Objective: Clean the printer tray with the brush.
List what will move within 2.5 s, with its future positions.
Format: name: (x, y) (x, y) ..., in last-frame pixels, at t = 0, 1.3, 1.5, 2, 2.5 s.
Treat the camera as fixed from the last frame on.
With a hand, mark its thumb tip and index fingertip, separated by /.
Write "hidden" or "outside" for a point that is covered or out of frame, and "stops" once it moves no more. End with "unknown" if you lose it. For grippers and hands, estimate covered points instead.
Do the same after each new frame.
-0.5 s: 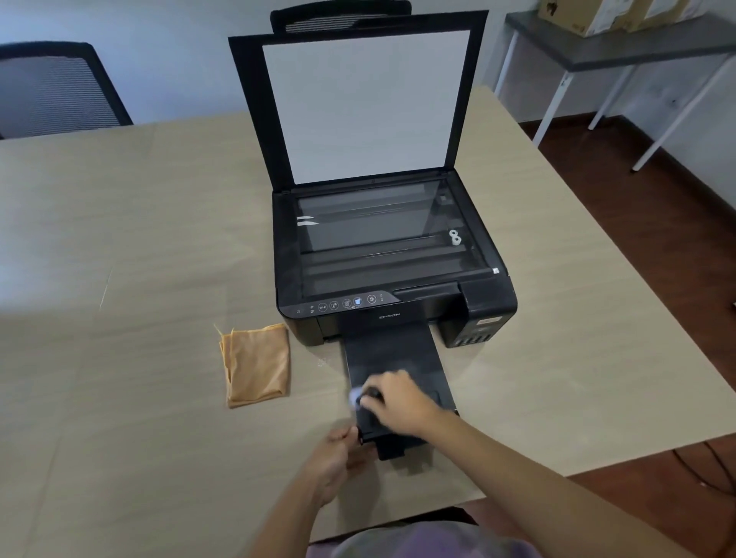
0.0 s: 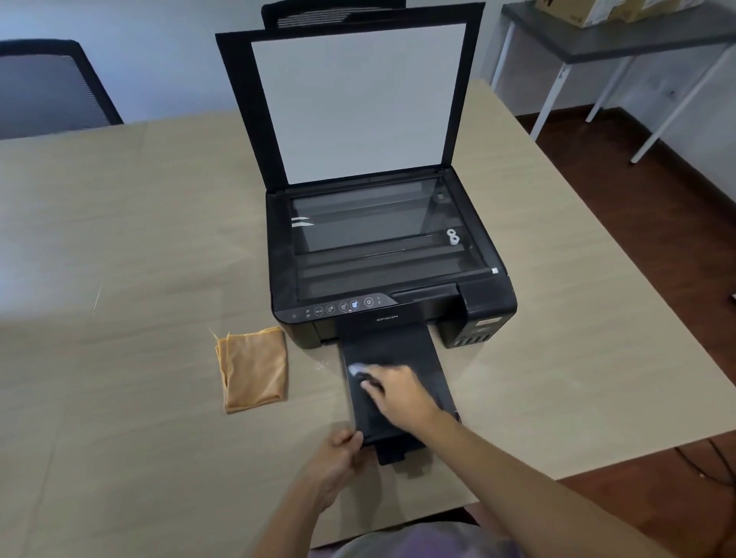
black brush with pale purple bristles: (366, 377) (392, 440) (456, 407) (414, 375) (273, 442)
left hand: (361, 438)/(372, 442) (360, 439)/(366, 437) (360, 437)/(366, 432) (361, 438)/(366, 447) (263, 442)/(262, 450)
right hand: (364, 383)/(356, 371) (390, 434)/(404, 441) (455, 399)/(469, 410) (420, 371)/(429, 376) (293, 429)/(295, 427)

